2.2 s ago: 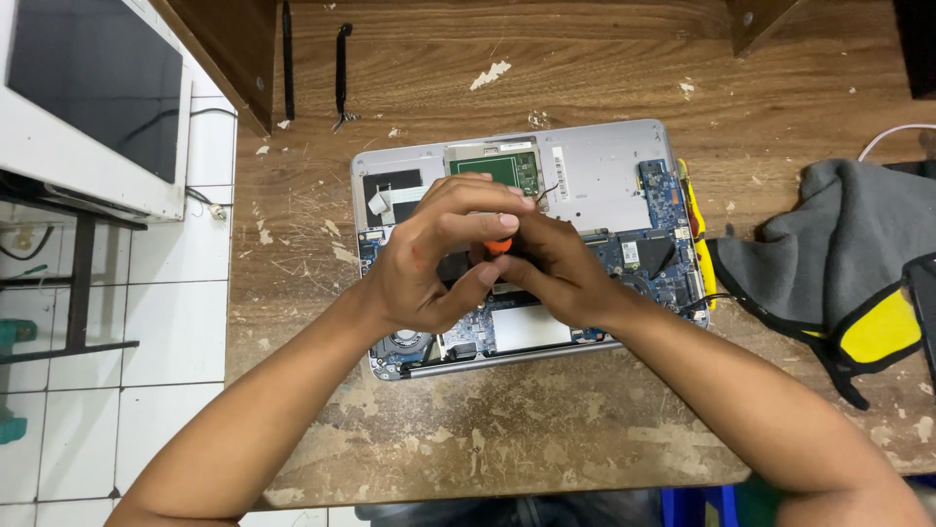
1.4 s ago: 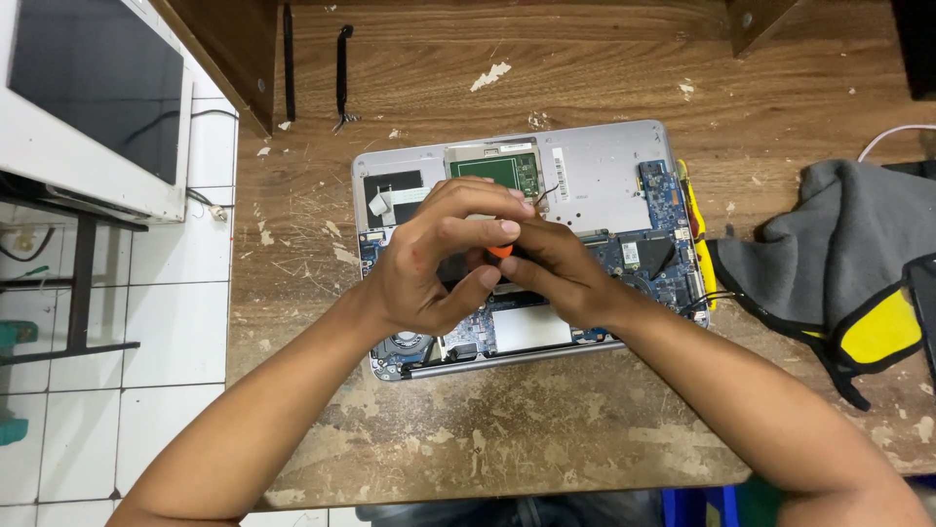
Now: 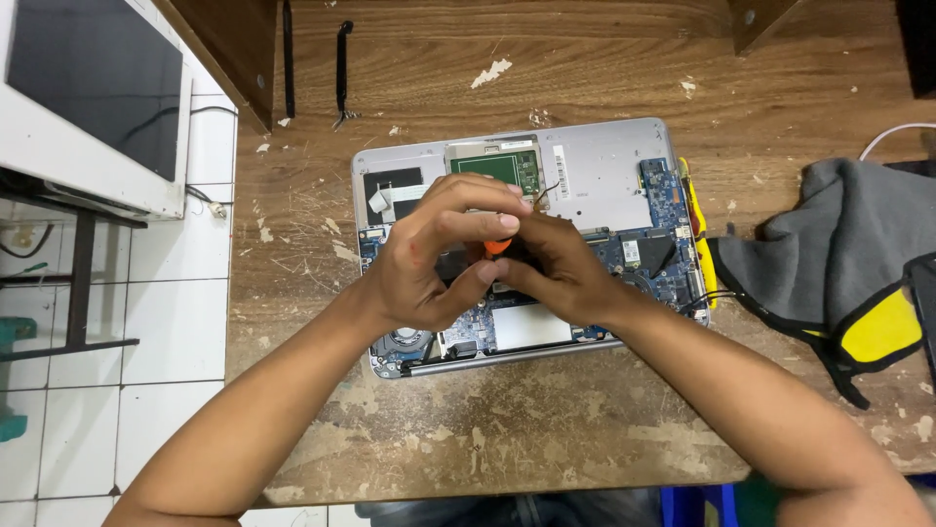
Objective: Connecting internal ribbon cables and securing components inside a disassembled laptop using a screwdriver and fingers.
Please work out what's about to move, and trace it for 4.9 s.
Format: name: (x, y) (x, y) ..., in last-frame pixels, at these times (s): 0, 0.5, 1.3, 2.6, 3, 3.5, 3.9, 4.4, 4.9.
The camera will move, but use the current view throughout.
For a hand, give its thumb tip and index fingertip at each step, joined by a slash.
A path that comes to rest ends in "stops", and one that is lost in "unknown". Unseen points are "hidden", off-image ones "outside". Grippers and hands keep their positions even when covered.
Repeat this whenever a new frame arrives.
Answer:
left hand: (500, 269)/(521, 227) (497, 264)/(517, 222) (497, 265)/(518, 222) (487, 259)/(504, 217) (489, 261)/(510, 222) (493, 242)/(522, 220) (513, 270)/(510, 225) (510, 253)/(510, 222) (497, 253)/(512, 222)
right hand: (486, 267)/(464, 245) (505, 250)/(466, 247) (483, 270)/(472, 224) (497, 250)/(473, 250) (493, 255)/(479, 238) (489, 262)/(463, 259) (490, 260)/(484, 253) (486, 259)/(483, 243) (492, 266)/(473, 245)

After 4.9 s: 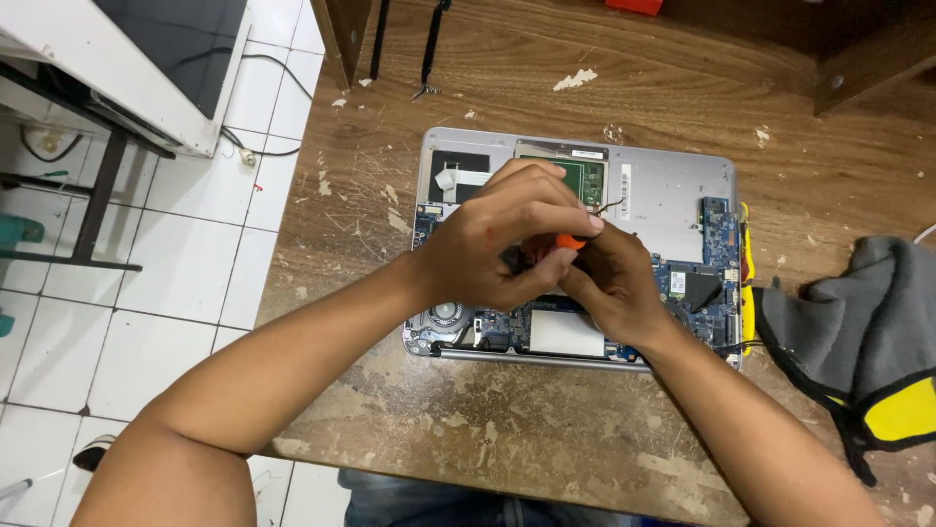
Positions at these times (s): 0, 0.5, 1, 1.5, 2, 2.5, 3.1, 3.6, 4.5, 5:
left hand: (577, 253)/(603, 225) (581, 256)/(607, 228) (584, 261)/(603, 225) (593, 258)/(605, 227) (586, 257)/(607, 227) (592, 266)/(614, 230) (581, 252)/(609, 223) (581, 250)/(610, 228) (591, 267)/(608, 229) (597, 278)/(606, 232)
right hand: (553, 266)/(538, 242) (560, 255)/(545, 246) (556, 259)/(551, 245) (529, 263)/(522, 262) (524, 267)/(526, 251) (526, 268)/(535, 247) (521, 275)/(532, 247) stops

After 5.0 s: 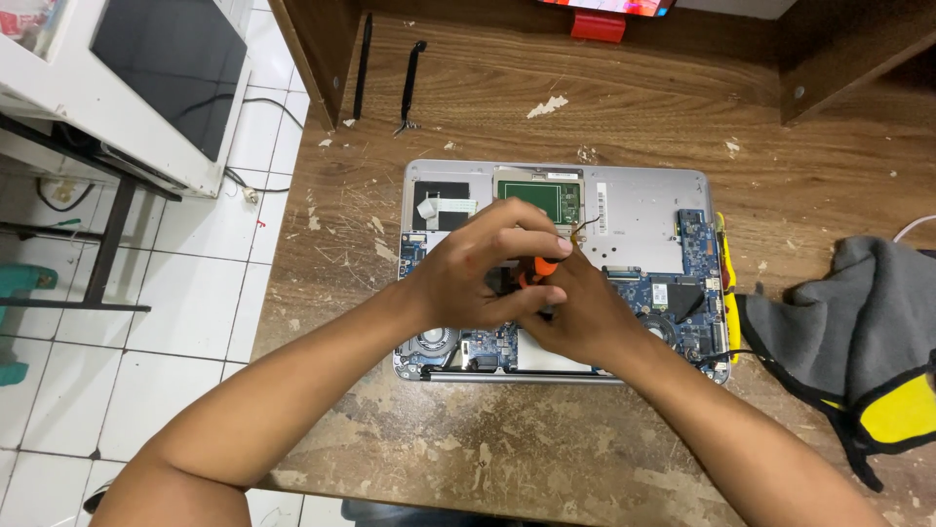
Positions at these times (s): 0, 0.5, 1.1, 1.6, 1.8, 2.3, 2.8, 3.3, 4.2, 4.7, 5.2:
left hand: (569, 295)/(571, 251) (557, 281)/(568, 254) (564, 280)/(569, 253) (559, 282)/(561, 253) (564, 281)/(578, 249) (566, 286)/(565, 253) (563, 278)/(558, 248) (563, 288)/(560, 255) (549, 264)/(569, 240) (553, 266)/(577, 244) (558, 286)/(558, 250)

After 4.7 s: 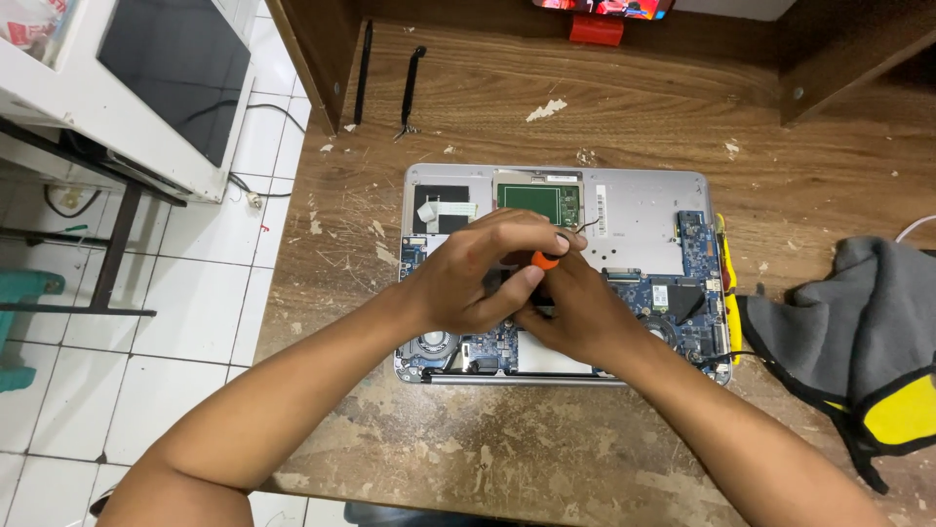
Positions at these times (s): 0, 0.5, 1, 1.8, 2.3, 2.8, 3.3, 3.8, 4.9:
left hand: (551, 268)/(574, 247) (556, 289)/(556, 253) (559, 287)/(559, 254) (545, 272)/(560, 246) (545, 277)/(560, 252) (565, 297)/(570, 258) (559, 287)/(562, 257) stops
right hand: (505, 299)/(503, 264) (509, 297)/(509, 270) (514, 304)/(509, 275) (510, 298)/(509, 268) (508, 300)/(507, 275) (515, 304)/(510, 284) (524, 305)/(517, 289) (518, 303)/(510, 285) (513, 301)/(507, 279)

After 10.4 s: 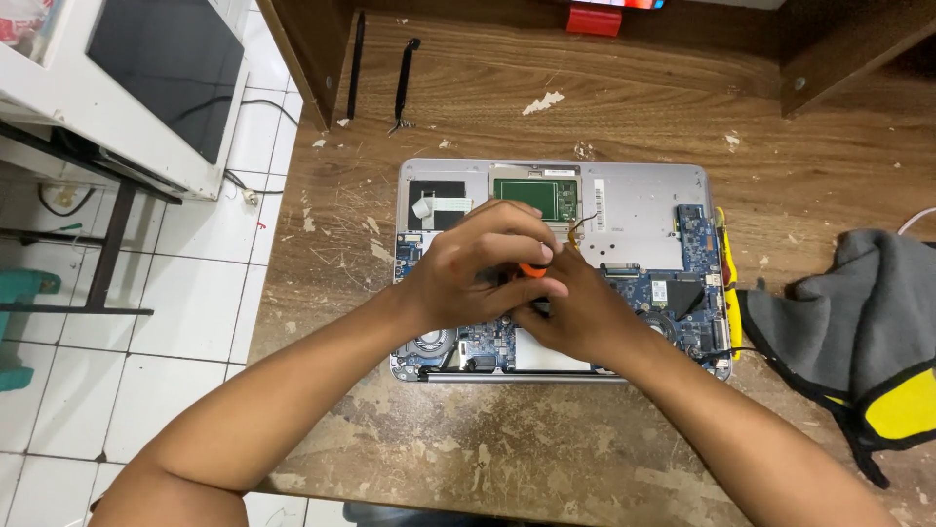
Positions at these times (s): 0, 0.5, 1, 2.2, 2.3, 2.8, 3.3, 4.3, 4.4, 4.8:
orange and black screwdriver: (531, 269) (524, 267) (510, 265) (524, 258) stops
left hand: (569, 287)/(558, 257) (576, 289)/(539, 264) (567, 274)/(523, 259) (551, 262)/(546, 243) (551, 261)/(543, 242) (542, 254)/(524, 248) (550, 256)/(535, 237) (543, 257)/(532, 241) (541, 256)/(533, 240) (548, 259)/(535, 248)

